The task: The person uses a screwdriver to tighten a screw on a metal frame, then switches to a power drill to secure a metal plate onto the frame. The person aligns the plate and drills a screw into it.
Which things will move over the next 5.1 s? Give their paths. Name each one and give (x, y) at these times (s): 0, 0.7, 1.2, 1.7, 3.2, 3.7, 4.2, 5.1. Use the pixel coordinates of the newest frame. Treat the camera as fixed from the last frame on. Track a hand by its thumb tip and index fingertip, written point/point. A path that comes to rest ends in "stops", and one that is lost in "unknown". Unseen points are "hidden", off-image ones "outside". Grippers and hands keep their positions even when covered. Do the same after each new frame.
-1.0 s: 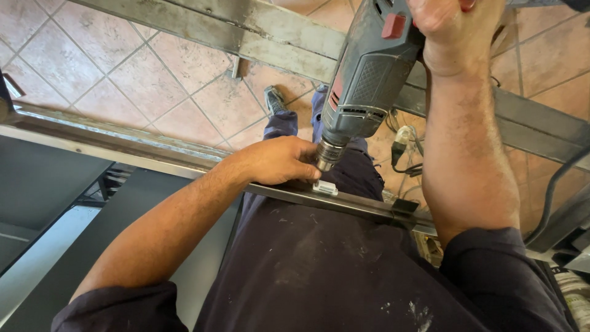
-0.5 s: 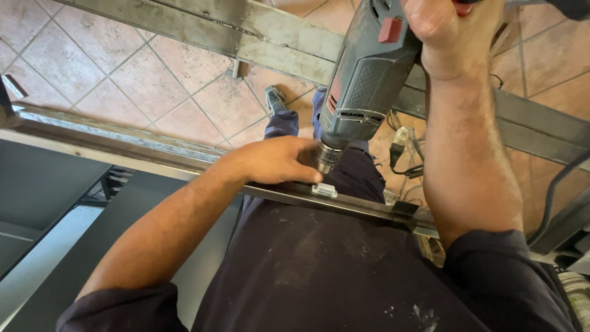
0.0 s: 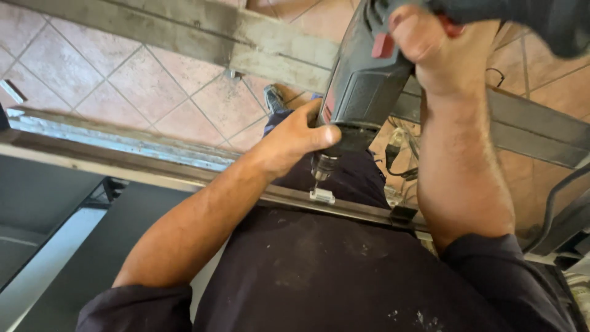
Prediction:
gray and red corded power drill: (376, 61) (376, 62) (375, 61) (374, 58) (378, 57) (543, 125) outside outside
left hand: (338, 138)/(330, 100) (351, 139)/(352, 113) (351, 139)/(350, 118) (349, 137)/(349, 108) (353, 141)/(344, 109) (430, 279)/(402, 137) outside/(454, 267) outside

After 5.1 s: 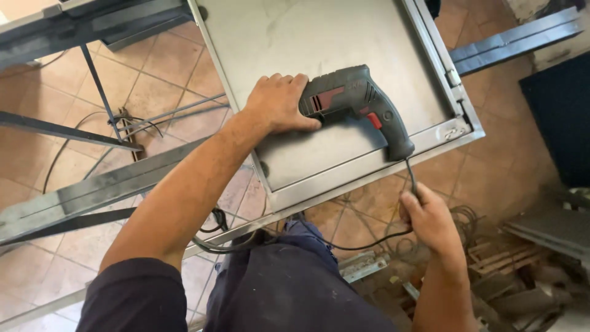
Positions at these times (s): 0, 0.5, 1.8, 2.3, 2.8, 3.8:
gray and red corded power drill: (348, 94) (331, 101) hidden hidden hidden hidden
left hand: (318, 127)/(302, 84) (305, 162)/(291, 122) outside outside outside outside
right hand: (405, 193)/(402, 204) (334, 212)/(329, 205) outside outside outside outside

